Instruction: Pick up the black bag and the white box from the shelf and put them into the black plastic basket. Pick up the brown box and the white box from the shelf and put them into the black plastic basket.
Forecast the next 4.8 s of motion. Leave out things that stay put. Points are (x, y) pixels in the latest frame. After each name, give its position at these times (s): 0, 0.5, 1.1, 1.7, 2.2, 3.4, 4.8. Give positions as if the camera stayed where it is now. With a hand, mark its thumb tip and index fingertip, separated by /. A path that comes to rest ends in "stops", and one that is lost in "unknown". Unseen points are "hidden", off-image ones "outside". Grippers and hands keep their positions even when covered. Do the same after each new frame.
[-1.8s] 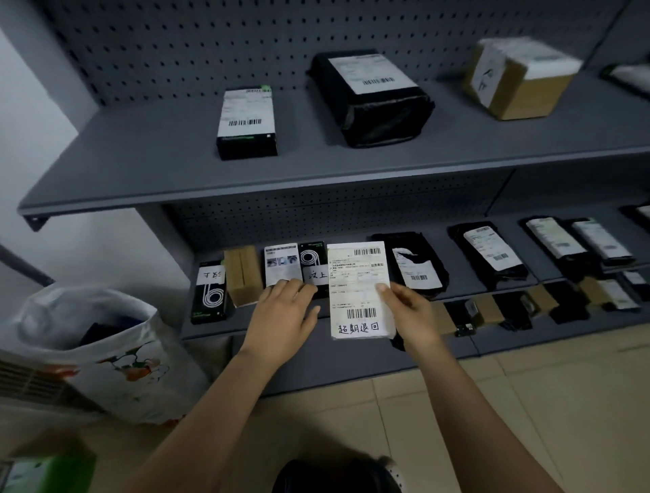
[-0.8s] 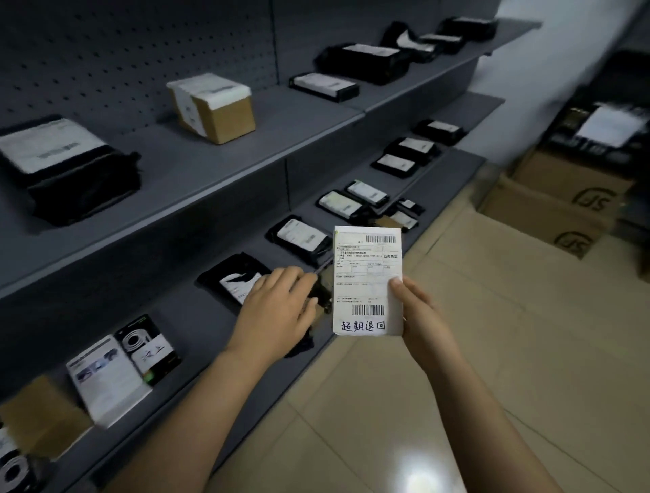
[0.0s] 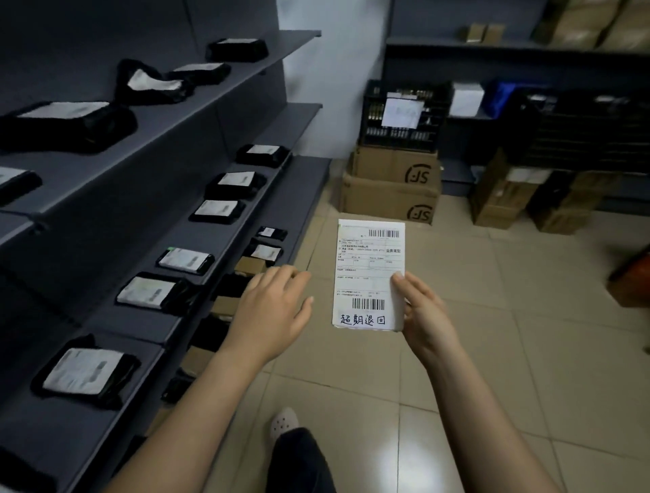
white box with handwritten shipping label: (369, 274) (377, 165) (404, 119) (423, 84) (423, 66) (428, 92) (438, 74)
left hand: (307, 299)/(303, 284) (336, 181)/(335, 177) (374, 129)/(373, 127) (401, 89)/(399, 88) (401, 74)/(402, 70) (414, 95)/(414, 94) (410, 84)/(405, 87)
right hand: (392, 278)/(389, 271) (396, 176)/(396, 178) (416, 130)/(417, 133) (431, 95)/(429, 98) (431, 74)/(430, 77) (433, 100)/(434, 103) (413, 86)/(409, 83)

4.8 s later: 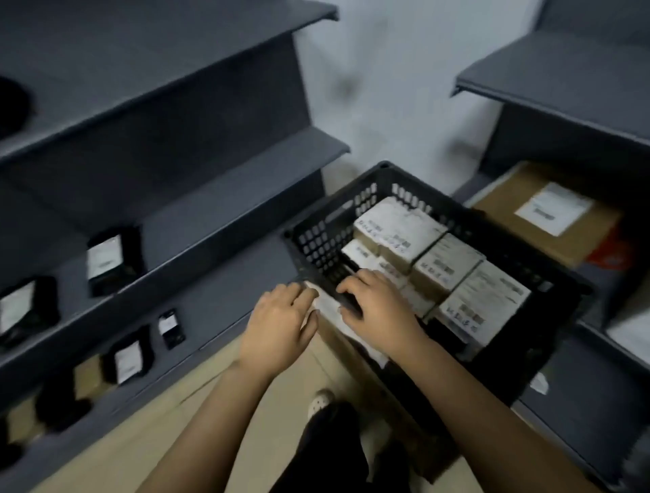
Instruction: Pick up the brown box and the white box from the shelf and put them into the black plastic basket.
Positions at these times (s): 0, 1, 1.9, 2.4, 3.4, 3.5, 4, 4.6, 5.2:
left hand: (314, 311)/(309, 302) outside outside unknown
right hand: (341, 307)/(339, 290) outside outside outside outside outside outside outside outside

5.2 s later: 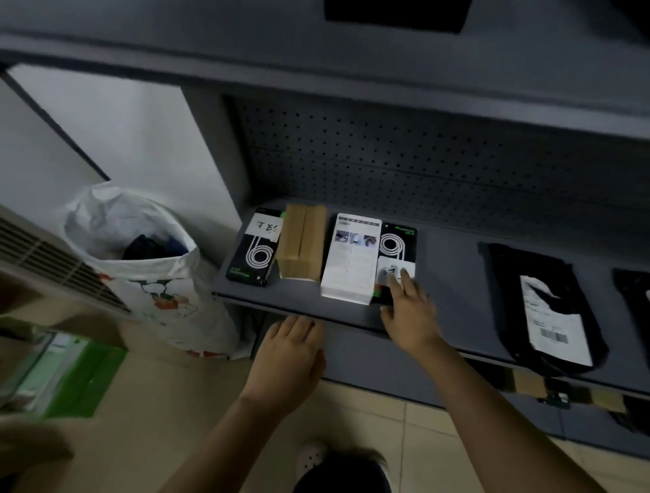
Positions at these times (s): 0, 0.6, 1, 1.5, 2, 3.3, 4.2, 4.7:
black cable box with green corner: (395, 260) (395, 289) (424, 289) (437, 296) (439, 296) (437, 291) stops
white product box with red-marked label: (351, 257) (351, 257) (351, 257) (351, 257) (351, 257) (354, 271) (361, 276) (391, 287)
left hand: (317, 356)/(316, 339) (336, 364)/(332, 353) (343, 362)/(340, 352) (360, 356)/(361, 339) (373, 381)/(371, 369) (281, 344)/(284, 325) (292, 358)/(288, 349) (328, 356)/(325, 340)
right hand: (384, 303)/(392, 271) (365, 327)/(391, 298) (432, 322)/(443, 298) (440, 324)/(456, 309) (439, 344)/(440, 319) (336, 325)/(346, 294) (349, 340)/(348, 296) (394, 324)/(414, 312)

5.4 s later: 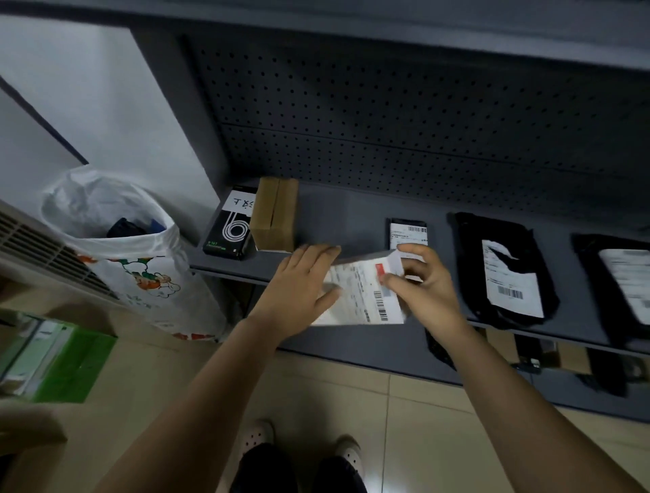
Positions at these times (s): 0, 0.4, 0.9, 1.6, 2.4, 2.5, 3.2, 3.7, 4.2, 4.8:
white product box with red-marked label: (355, 291) (339, 335) (295, 321) outside hidden hidden hidden hidden hidden hidden
left hand: (342, 289)/(337, 249) (344, 309)/(338, 293) (272, 286)/(265, 289) (336, 445)/(355, 401) unknown
right hand: (380, 275)/(396, 249) (372, 286)/(381, 259) (316, 318)/(322, 308) outside unknown

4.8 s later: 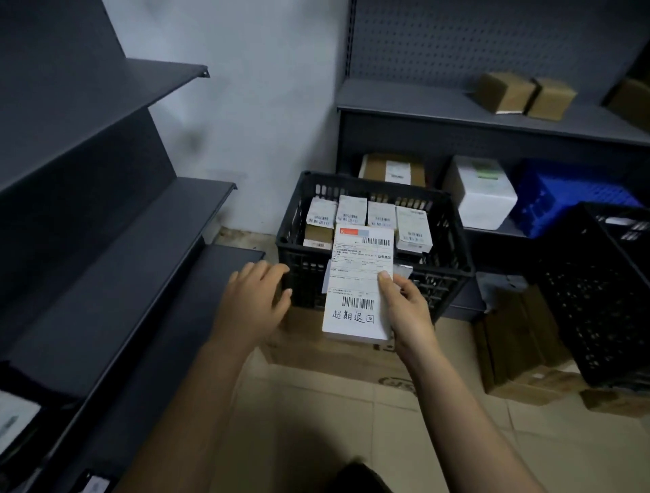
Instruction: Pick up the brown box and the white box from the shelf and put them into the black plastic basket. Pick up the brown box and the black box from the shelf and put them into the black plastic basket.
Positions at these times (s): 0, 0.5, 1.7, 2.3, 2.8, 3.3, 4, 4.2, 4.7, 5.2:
white product box with red-marked label: (359, 283) (339, 217) (327, 228) (327, 225) (330, 231) (321, 225) (321, 225) hidden hidden hidden
left hand: (284, 293)/(283, 274) (312, 196)/(308, 190) (317, 213)/(315, 202) (311, 209)/(313, 197) (309, 217)/(314, 209) (315, 203)/(312, 202) (212, 353)/(203, 357) outside unknown
right hand: (380, 275)/(382, 277) (352, 184)/(357, 191) (328, 203)/(339, 196) (326, 208)/(330, 198) (329, 213)/(335, 207) (325, 201)/(323, 198) (221, 331)/(205, 328) outside unknown

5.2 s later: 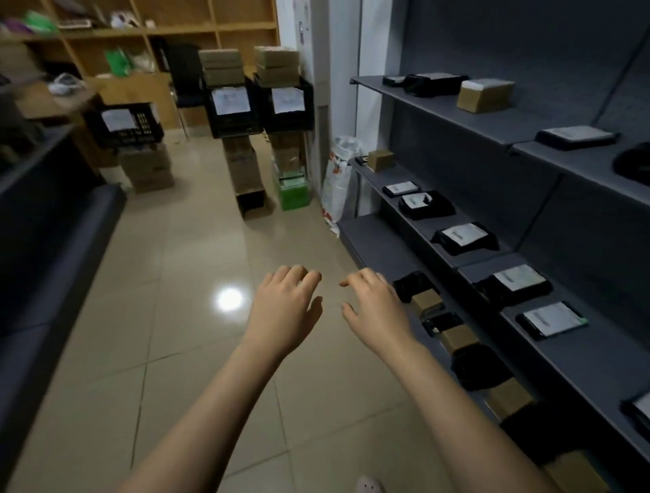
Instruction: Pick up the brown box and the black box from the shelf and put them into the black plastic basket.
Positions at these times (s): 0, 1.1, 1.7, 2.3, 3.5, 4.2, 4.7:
left hand: (314, 307)/(312, 288) (275, 147)/(275, 139) (310, 133)/(312, 127) (340, 136)/(344, 134) (347, 151)/(351, 150) (353, 155)/(357, 154) (352, 156)/(356, 155)
right hand: (345, 298)/(340, 279) (298, 149)/(298, 143) (328, 136)/(330, 133) (350, 147)/(356, 146) (364, 154)/(372, 156) (368, 153)/(378, 158) (365, 158)/(371, 156)

